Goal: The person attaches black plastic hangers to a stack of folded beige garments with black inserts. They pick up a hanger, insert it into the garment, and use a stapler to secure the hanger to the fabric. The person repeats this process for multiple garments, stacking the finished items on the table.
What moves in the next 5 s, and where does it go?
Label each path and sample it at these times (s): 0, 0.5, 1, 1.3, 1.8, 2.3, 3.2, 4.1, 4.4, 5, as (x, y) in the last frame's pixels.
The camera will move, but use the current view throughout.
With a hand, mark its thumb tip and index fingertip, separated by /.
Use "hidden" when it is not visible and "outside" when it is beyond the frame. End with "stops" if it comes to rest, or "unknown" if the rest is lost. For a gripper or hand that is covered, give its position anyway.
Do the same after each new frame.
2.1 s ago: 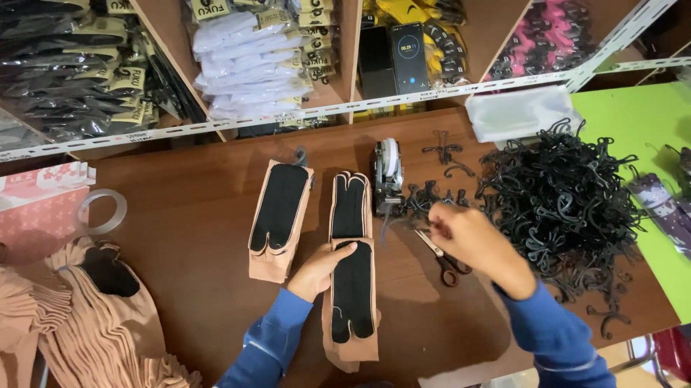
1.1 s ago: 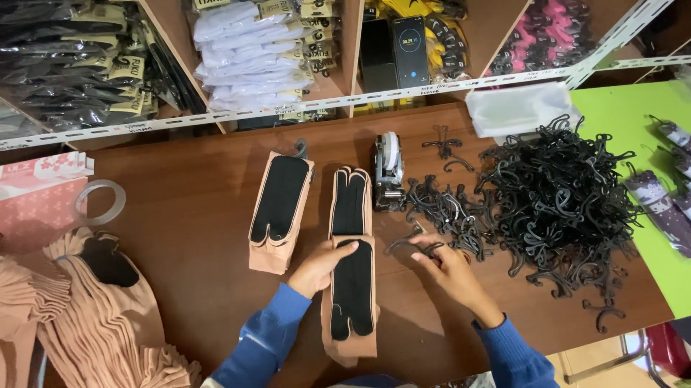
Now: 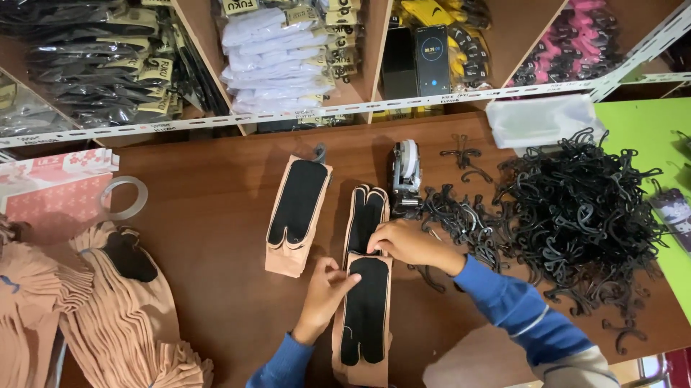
beige split-toe sock pair with black sole: (365, 313) (300, 212) (292, 213) stops
beige split-toe sock pair with black sole: (366, 221) (366, 221) (360, 266) (363, 270) (368, 272) (380, 258) (370, 299) (371, 300) (367, 297) (311, 223)
black plastic hanger: (373, 252) (319, 151) (318, 152) (318, 152) (318, 152) (318, 152) (318, 152) (318, 152) (318, 152) hidden
black plastic hanger: (426, 276) (426, 276) (426, 276) (426, 276) (426, 276) (426, 276) (426, 276) (340, 228) (368, 241) (320, 153)
left hand: (358, 276)/(337, 272) (264, 235)/(272, 244) (273, 231)/(254, 219) (350, 221)/(343, 194) (378, 222)/(369, 223) (368, 370)/(369, 364) (384, 251)/(379, 254) (366, 265)/(343, 269) (361, 266)/(340, 271) (278, 260)/(288, 269)
right hand: (376, 244)/(370, 254) (316, 144)/(310, 150) (369, 201)/(371, 191) (371, 201)/(373, 195) (377, 225)/(375, 194) (376, 150)/(388, 152) (405, 343)/(399, 343) (348, 232)/(344, 228) (377, 234)/(375, 244) (334, 144)/(328, 153)

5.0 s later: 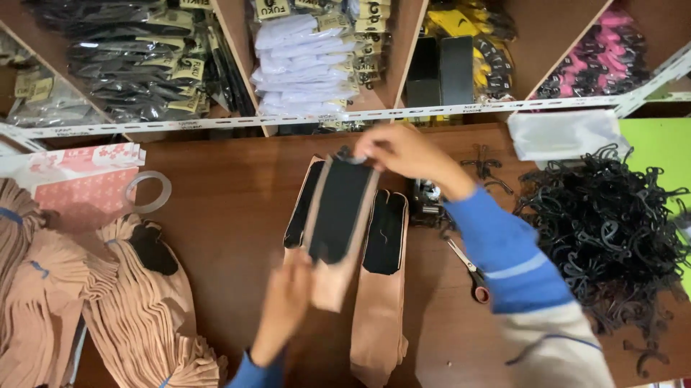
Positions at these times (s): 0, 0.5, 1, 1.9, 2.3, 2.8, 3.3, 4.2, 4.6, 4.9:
beige split-toe sock pair with black sole: (338, 226) (319, 219) (319, 219) (319, 219) (319, 219) (319, 219) (319, 219) (319, 219) hidden hidden
beige split-toe sock pair with black sole: (382, 275) (383, 275) (401, 280) (386, 262) (389, 283) (382, 312) (385, 317) (388, 313) (322, 223) (309, 218)
black plastic hanger: (497, 183) (497, 183) (497, 183) (497, 183) (497, 183) (497, 192) (494, 180) (390, 257) (344, 158) (339, 155)
left hand: (303, 262)/(312, 271) (288, 242)/(273, 236) (399, 234)/(395, 222) outside (366, 221)/(394, 245) (382, 265)/(377, 264) (390, 272)/(384, 275) (384, 311)/(365, 286) (286, 248)/(289, 273) (278, 243)/(278, 259)
right hand: (365, 150)/(359, 158) (397, 206)/(401, 194) (419, 228)/(414, 214) (381, 180)/(391, 180) (397, 299)/(394, 290) (491, 197)/(492, 193) (496, 187)/(499, 179) (400, 247)/(395, 256) (347, 147)/(339, 157) (353, 149)/(352, 138)

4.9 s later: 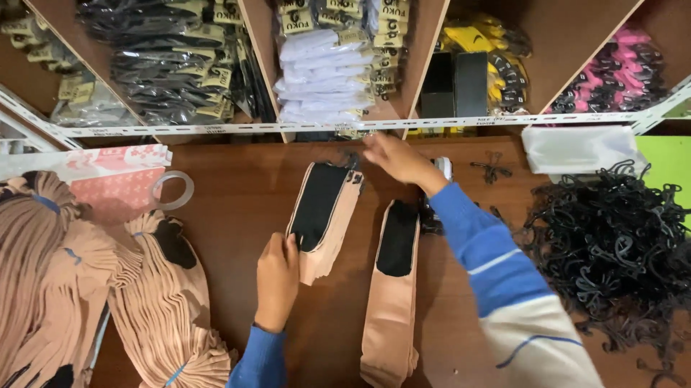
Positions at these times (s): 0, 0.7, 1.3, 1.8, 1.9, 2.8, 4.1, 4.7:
beige split-toe sock pair with black sole: (393, 282) (402, 289) (423, 250) (397, 256) (400, 266) (389, 306) stops
black plastic hanger: (491, 167) (491, 167) (491, 167) (491, 167) (491, 167) (498, 164) (488, 261) (383, 231)
left hand: (291, 240)/(290, 255) (404, 242)/(401, 221) (406, 369)/(399, 363) (389, 295)/(406, 310) (383, 231)/(417, 255) (402, 261)/(402, 255) (400, 262)/(399, 256) (385, 267)/(373, 264)
right hand: (366, 154)/(365, 143) (422, 242)/(421, 206) (431, 136)/(436, 137) (397, 179)/(409, 182) (402, 204)/(415, 202) (489, 176)/(488, 168) (466, 265)/(469, 261) (387, 235)/(386, 229)

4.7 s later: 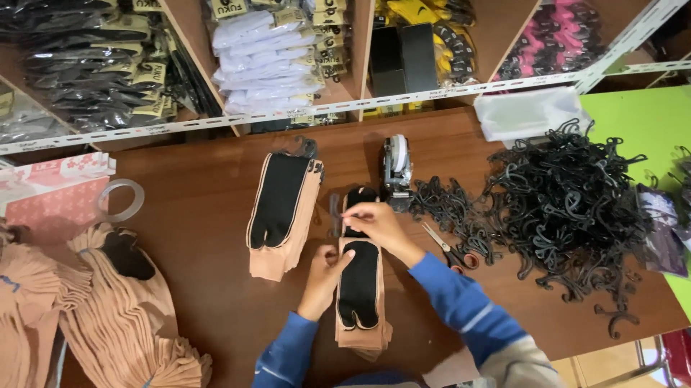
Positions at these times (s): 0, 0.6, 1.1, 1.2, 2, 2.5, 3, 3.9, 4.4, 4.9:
beige split-toe sock pair with black sole: (360, 291) (360, 288) (280, 207) (275, 209) stops
beige split-toe sock pair with black sole: (362, 203) (362, 203) (362, 203) (362, 203) (361, 270) (364, 279) (372, 293) (359, 242) (365, 259) (361, 291)
black plastic hanger: (336, 216) (366, 229) (297, 143) (295, 145) (303, 141) stops
left hand: (351, 251)/(340, 250) (356, 295)/(347, 280) (241, 233)/(242, 241) (236, 233)/(241, 243) (336, 244)/(328, 213) (363, 239)/(358, 220) (367, 325)/(363, 313) (349, 382)/outside (331, 214)/(352, 230) (374, 244)/(375, 239)
right hand: (345, 220)/(343, 213) (367, 222)/(362, 232) (291, 132)/(284, 146) (289, 137)/(282, 140) (372, 210)/(379, 202) (388, 239)/(387, 230) (352, 259)/(362, 246) (341, 166)/(353, 164) (376, 281)/(377, 266) (425, 262)/(400, 254)

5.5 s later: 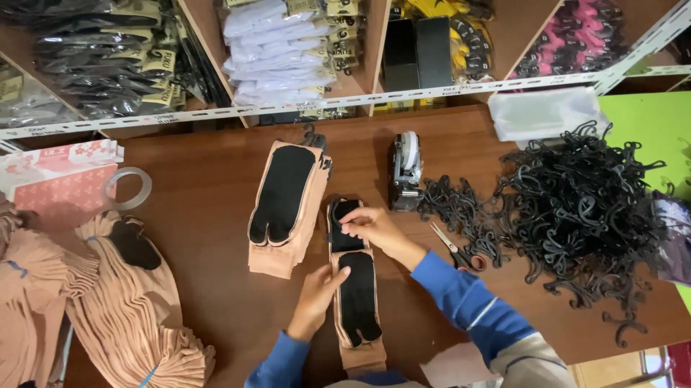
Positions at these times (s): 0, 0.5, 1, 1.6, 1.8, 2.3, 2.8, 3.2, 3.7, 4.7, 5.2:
beige split-toe sock pair with black sole: (357, 302) (374, 304) (373, 304) (281, 200) (281, 200) (286, 211) stops
beige split-toe sock pair with black sole: (347, 228) (347, 228) (347, 228) (347, 228) (347, 228) (353, 290) (405, 308) (388, 302) (382, 329) hidden (469, 291)
black plastic hanger: (334, 221) (353, 242) (383, 249) (305, 130) (310, 132) (314, 141) stops
left hand: (348, 268)/(339, 282) (367, 272)/(354, 269) (370, 287)/(339, 257) (240, 224)/(247, 235) (247, 222)/(240, 231) (319, 256)/(289, 216) (362, 227)/(341, 167) (318, 219)/(312, 163) (323, 224)/(307, 161) (404, 316)/(395, 223) (387, 315)/(389, 297)
right hand: (343, 229)/(340, 223) (368, 237)/(360, 243) (386, 238)/(380, 247) (306, 124)/(299, 133) (322, 128)/(325, 110) (365, 225)/(370, 213) (405, 237)/(410, 228) (405, 241)/(414, 227) (397, 237)/(398, 214) (377, 292)/(396, 250) (431, 34)/(440, 53)

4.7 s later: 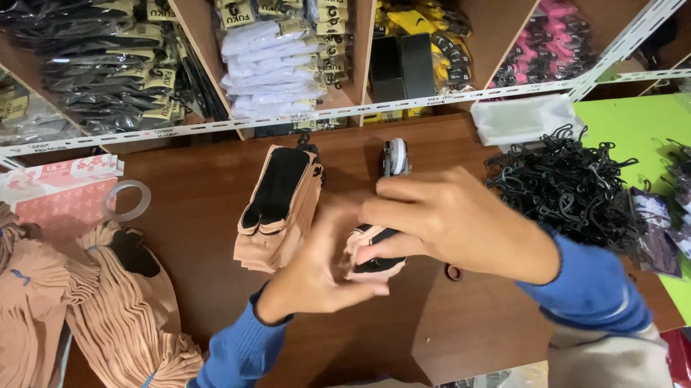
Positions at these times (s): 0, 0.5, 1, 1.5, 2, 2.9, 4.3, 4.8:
beige split-toe sock pair with black sole: (375, 253) (401, 189) (357, 237) (364, 276) (364, 288) (364, 299) (367, 316) (283, 209)
black plastic hanger: hidden hidden hidden hidden (429, 198) (430, 193) (375, 258) (303, 132)
small tangle of black plastic hangers: (439, 194) (439, 194) (439, 194) (439, 194) (441, 212) (455, 211) (458, 215) hidden
left hand: (388, 287)/(376, 204) (379, 305)/(380, 290) (355, 328)/(370, 341) (341, 214)/(368, 231) (372, 243)/(370, 243) (374, 252)/(372, 252) (362, 293)/(342, 276) (237, 240)/(249, 250)
right hand: (361, 260)/(376, 223) (398, 39)/(408, 56) (338, 163)/(354, 163) (374, 311)/(369, 301) (433, 213)/(430, 199) (437, 194)/(433, 188) (381, 252)/(375, 261) (303, 125)/(300, 134)

